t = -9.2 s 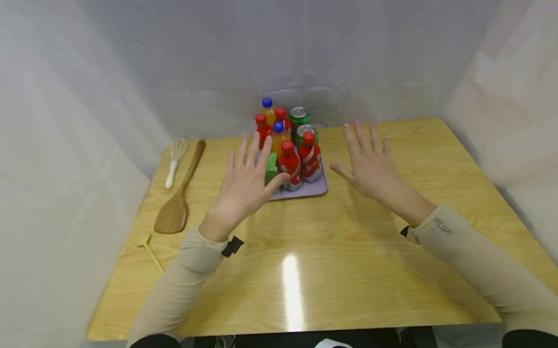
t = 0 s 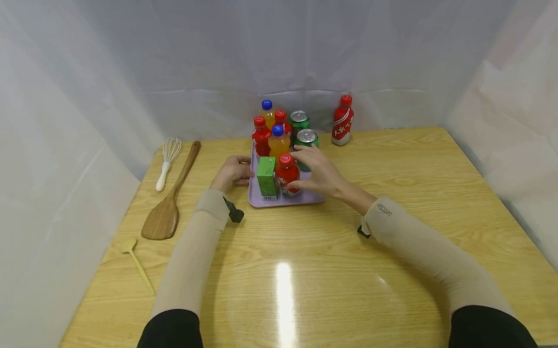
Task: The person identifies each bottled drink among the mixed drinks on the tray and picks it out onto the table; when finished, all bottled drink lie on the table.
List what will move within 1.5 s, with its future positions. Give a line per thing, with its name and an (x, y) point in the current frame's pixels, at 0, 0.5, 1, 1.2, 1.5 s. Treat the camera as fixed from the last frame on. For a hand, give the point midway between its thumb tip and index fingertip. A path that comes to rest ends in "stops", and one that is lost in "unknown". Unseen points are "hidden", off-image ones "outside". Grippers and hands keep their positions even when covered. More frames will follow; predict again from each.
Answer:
red cola bottle: (288, 175) (289, 171) (293, 163) (296, 161) (303, 154)
right hand: (282, 170) (283, 166) (286, 157) (290, 154) (298, 148)

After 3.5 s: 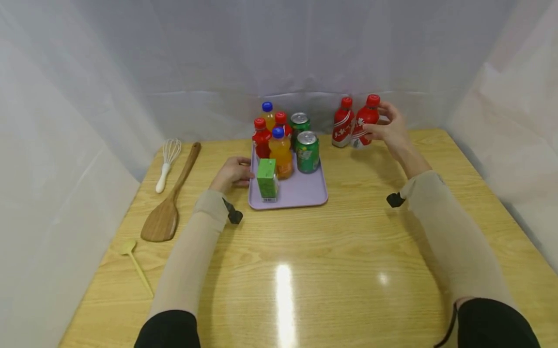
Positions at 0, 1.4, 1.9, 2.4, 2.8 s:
right hand: (357, 116) (360, 115) (362, 112) (368, 101) (340, 101)

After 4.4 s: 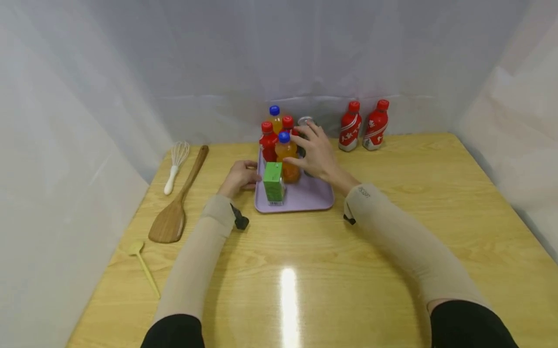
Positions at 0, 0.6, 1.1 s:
orange soda bottle with blue cap: (287, 159) (287, 153) (290, 142)
right hand: (280, 149) (280, 143) (282, 133)

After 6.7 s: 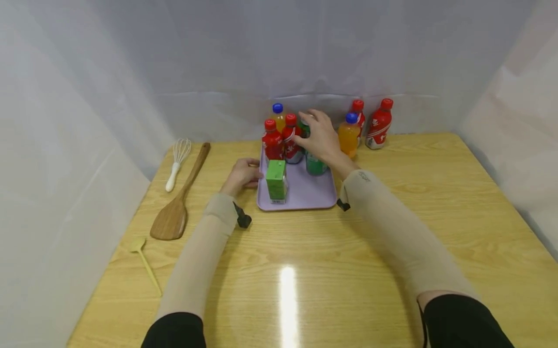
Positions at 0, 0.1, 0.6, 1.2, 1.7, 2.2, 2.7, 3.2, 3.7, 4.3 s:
red cola bottle: (292, 139) (292, 139) (292, 139) (293, 140) (293, 140) (292, 137) (292, 137) (291, 135) (288, 124) (291, 116)

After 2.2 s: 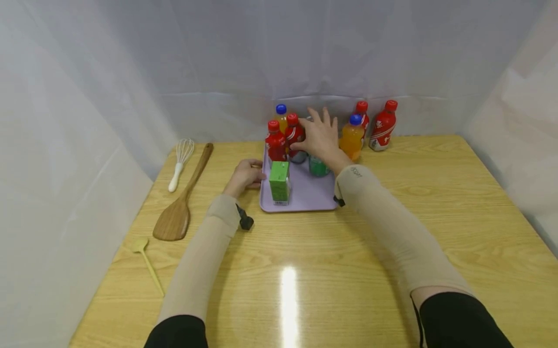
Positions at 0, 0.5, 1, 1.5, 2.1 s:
red cola bottle: (296, 138) (296, 138) (295, 136) (292, 125) (296, 117)
right hand: (288, 133) (289, 132) (287, 130) (283, 120) (287, 110)

